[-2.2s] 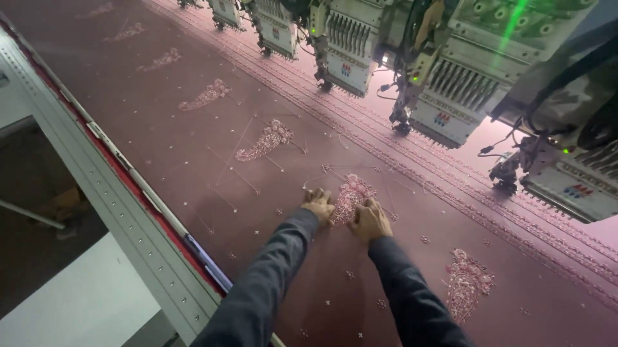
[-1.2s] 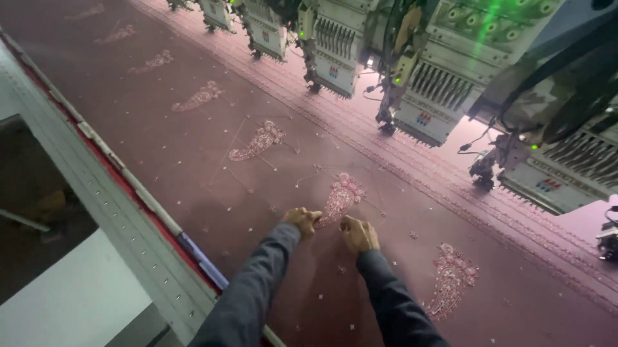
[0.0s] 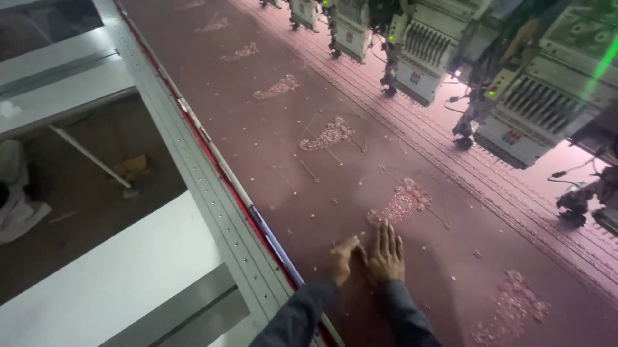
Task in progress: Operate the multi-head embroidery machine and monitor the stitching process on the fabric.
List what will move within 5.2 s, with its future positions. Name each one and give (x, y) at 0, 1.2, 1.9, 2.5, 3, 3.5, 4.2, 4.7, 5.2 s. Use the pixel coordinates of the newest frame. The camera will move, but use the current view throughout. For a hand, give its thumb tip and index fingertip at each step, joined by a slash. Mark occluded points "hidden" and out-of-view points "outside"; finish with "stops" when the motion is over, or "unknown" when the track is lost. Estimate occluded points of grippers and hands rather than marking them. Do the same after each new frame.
bunch of loose pink threads: hidden hidden hidden (336, 206) (351, 210) (345, 211) (334, 204) (349, 203) (339, 204)
left hand: (344, 257)/(357, 239) (329, 194)/(330, 194) (337, 208)/(344, 205) (322, 198)/(323, 197) (348, 200)/(342, 202) (333, 199)/(331, 198) (330, 203)/(328, 201) (351, 203)/(348, 204) (334, 202)/(335, 201)
right hand: (357, 247)/(376, 227) (362, 226)/(359, 219) (355, 217)/(356, 212) (339, 207)/(345, 210) (357, 201)/(358, 209) (349, 210)/(352, 209) (339, 202)/(336, 198) (353, 194)/(350, 192) (339, 203)/(338, 199)

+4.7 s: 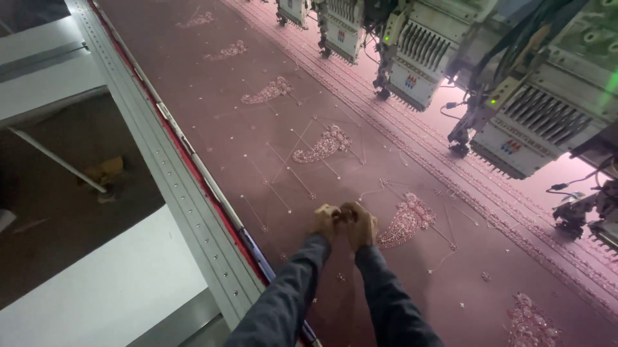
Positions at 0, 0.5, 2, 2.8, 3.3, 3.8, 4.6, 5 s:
bunch of loose pink threads: (341, 216) (331, 218) (421, 294) (409, 283) (418, 304) (441, 296) (434, 261) (424, 267)
left hand: (342, 214)/(340, 215) (325, 214)/(326, 213) (421, 289)/(413, 286) (403, 288)/(403, 282) (409, 311)/(407, 308) (422, 251)/(420, 250) (430, 264)/(428, 260) (420, 235)/(421, 236)
right hand: (346, 209)/(342, 206) (331, 219)/(330, 214) (421, 290)/(420, 285) (423, 267)/(418, 260) (425, 283)/(425, 286) (440, 297)/(440, 289) (440, 251)/(438, 243) (436, 256)/(441, 257)

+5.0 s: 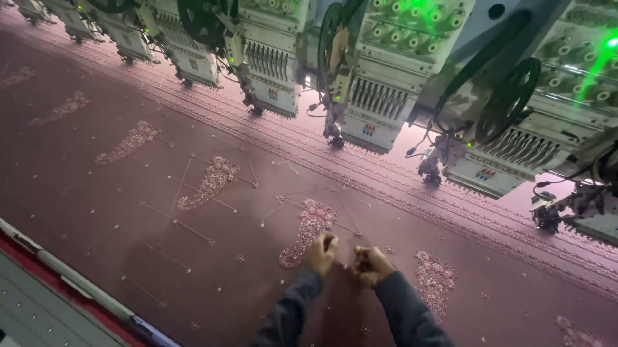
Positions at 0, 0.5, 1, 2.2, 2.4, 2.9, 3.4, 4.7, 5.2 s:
bunch of loose pink threads: (350, 267) (353, 235) (338, 222) (320, 243) (320, 235) (307, 227) (259, 215) (274, 227) (283, 205)
left hand: (335, 240)/(336, 240) (330, 224)/(333, 218) (334, 226)/(335, 217) (309, 231)/(311, 232) (277, 207)/(272, 208) (267, 212)/(263, 213) (258, 210)/(257, 211) (265, 238)/(267, 232) (274, 219)/(275, 218)
right hand: (356, 251)/(360, 250) (357, 238)/(355, 237) (339, 237)/(343, 228) (325, 249)/(318, 255) (329, 238)/(318, 235) (309, 231)/(303, 229) (264, 227)/(259, 226) (272, 219)/(273, 222) (284, 203)/(276, 208)

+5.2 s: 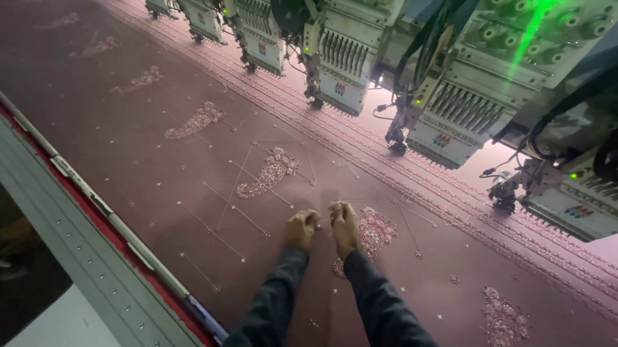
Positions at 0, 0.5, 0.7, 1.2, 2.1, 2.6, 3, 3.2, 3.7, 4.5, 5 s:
bunch of loose pink threads: (334, 207) (317, 224) (340, 231) (398, 237) (410, 243) (402, 236) (376, 211) (372, 204) (372, 206) (417, 224) (413, 212)
left hand: (318, 219)/(320, 218) (314, 220)/(316, 221) (338, 222)/(338, 222) (391, 229)/(399, 224) (404, 241)/(412, 236) (370, 214)/(360, 199) (366, 210)/(358, 202) (362, 206)/(360, 198) (371, 210)/(366, 209) (394, 226)/(394, 217) (405, 214)/(404, 210)
right hand: (335, 205)/(327, 209) (321, 233)/(314, 228) (342, 230)/(339, 230) (393, 237)/(410, 240) (411, 244)/(406, 252) (404, 236)/(402, 240) (380, 206)/(375, 206) (376, 196)/(373, 196) (382, 201)/(380, 196) (409, 224)/(419, 220) (414, 227)/(414, 218)

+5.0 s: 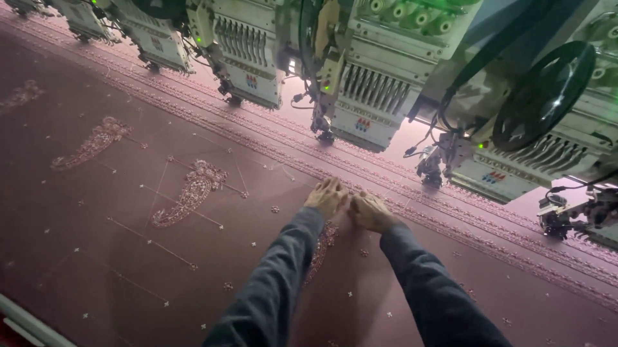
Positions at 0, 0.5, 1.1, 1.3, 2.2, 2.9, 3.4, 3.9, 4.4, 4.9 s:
bunch of loose pink threads: (350, 200) (351, 207) (318, 191) (308, 188) (306, 186) (310, 183) (282, 169) (280, 179) (355, 197) (362, 207)
left hand: (344, 204)/(342, 199) (345, 212)/(351, 206) (308, 191)/(310, 179) (307, 183)/(310, 181) (309, 190)/(311, 185) (286, 172)/(295, 169) (281, 175)/(281, 173) (275, 172)/(275, 174) (327, 198)/(324, 182) (346, 196)/(345, 193)
right hand: (352, 216)/(352, 207) (350, 215)/(345, 214) (309, 198)/(314, 195) (304, 185)/(316, 186) (311, 190)/(312, 184) (307, 188)/(305, 186) (281, 172)/(284, 175) (291, 189)/(284, 181) (354, 201)/(354, 194) (356, 213)/(363, 194)

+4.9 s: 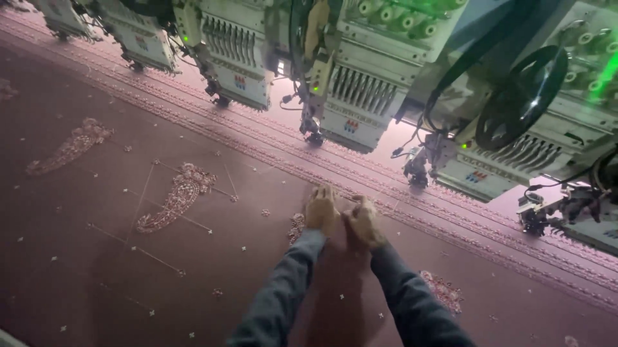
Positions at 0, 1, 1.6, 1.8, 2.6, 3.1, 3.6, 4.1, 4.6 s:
bunch of loose pink threads: (348, 210) (376, 321) outside outside outside outside hidden hidden hidden
left hand: (332, 200)/(331, 197) (378, 315)/(375, 319) outside outside outside outside outside unknown
right hand: (342, 216)/(349, 198) (391, 317)/(380, 318) outside outside outside unknown

